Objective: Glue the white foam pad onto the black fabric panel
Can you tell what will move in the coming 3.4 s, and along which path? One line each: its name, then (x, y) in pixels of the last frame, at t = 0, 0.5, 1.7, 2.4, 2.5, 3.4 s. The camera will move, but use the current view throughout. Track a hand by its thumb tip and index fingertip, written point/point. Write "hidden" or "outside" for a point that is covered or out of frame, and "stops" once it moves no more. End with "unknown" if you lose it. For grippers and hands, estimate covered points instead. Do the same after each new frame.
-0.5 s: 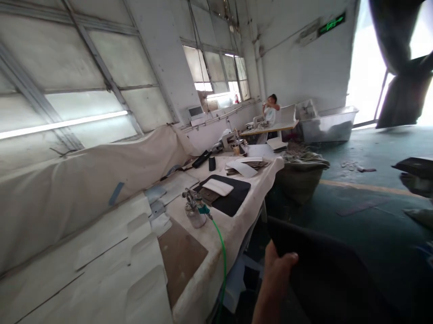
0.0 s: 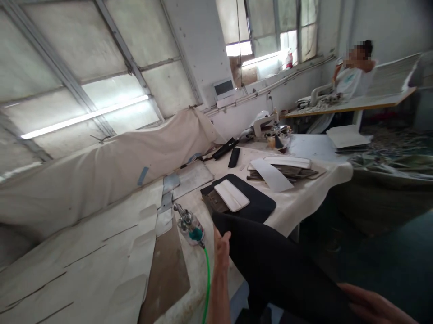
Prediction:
black fabric panel: (281, 270) (206, 178) (206, 178) (206, 183) (207, 184) (195, 170)
left hand: (231, 230)/(218, 215) (183, 159)/(169, 158) (203, 188)/(201, 190) (212, 192)/(212, 186) (216, 195)/(216, 189) (188, 150)/(186, 145)

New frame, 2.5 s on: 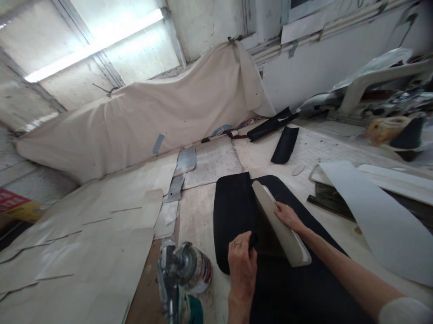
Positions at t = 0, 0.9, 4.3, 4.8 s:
black fabric panel: (232, 209) (212, 184) (379, 141) (376, 215)
left hand: (245, 246)/(249, 230) (197, 147)/(194, 129) (300, 262)/(289, 235) (274, 242)/(252, 227)
right hand: (276, 210)/(271, 208) (256, 217)/(255, 207) outside/(395, 150) (336, 303)/(312, 274)

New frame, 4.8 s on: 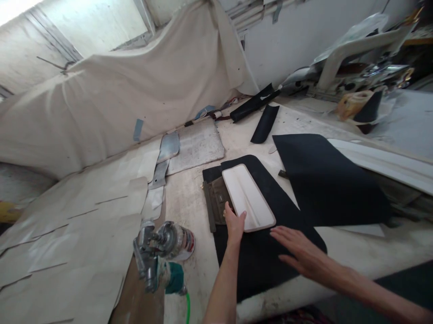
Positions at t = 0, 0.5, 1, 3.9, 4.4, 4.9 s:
black fabric panel: (325, 182) (325, 182) (325, 182) (250, 181) (253, 202) (261, 217)
black fabric panel with glue smudge: (281, 221) (281, 221) (256, 220) (257, 138) stops
white foam pad with olive fabric flap: (244, 198) (225, 182) (207, 185) (179, 173) (189, 177) (192, 177)
left hand: (244, 214)/(227, 203) (218, 194)/(213, 186) (203, 194)/(200, 194) (172, 187)/(167, 181) (181, 190)/(177, 183) (184, 194)/(178, 182)
right hand: (284, 252)/(270, 234) (264, 262)/(255, 236) (269, 260)/(263, 259) (269, 189)/(264, 181) (280, 224)/(270, 207) (288, 238)/(286, 212)

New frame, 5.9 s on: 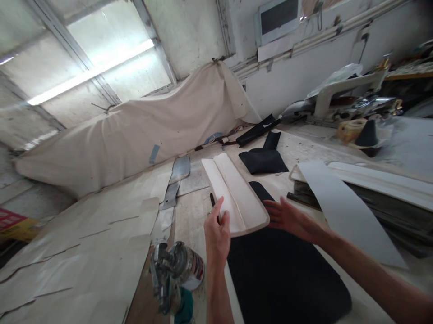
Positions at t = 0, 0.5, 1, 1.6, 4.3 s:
black fabric panel with glue smudge: (264, 162) (264, 162) (264, 162) (264, 162) (243, 222)
white foam pad with olive fabric flap: (233, 193) (250, 209) (246, 215) (242, 204) (242, 204)
left hand: (229, 211)/(223, 198) (229, 235)/(221, 226) unknown
right hand: (279, 199)/(264, 203) (275, 222)/(271, 217) (270, 227)/(265, 219) (286, 222)/(288, 216) unknown

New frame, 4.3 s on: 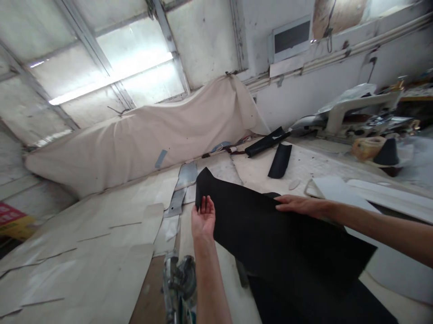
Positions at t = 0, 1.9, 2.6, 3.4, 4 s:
black fabric panel with glue smudge: (277, 238) (249, 249) (241, 243) (246, 240) (234, 225)
left hand: (196, 204)/(199, 199) (246, 274)/(228, 256) (278, 280)/(267, 255) unknown

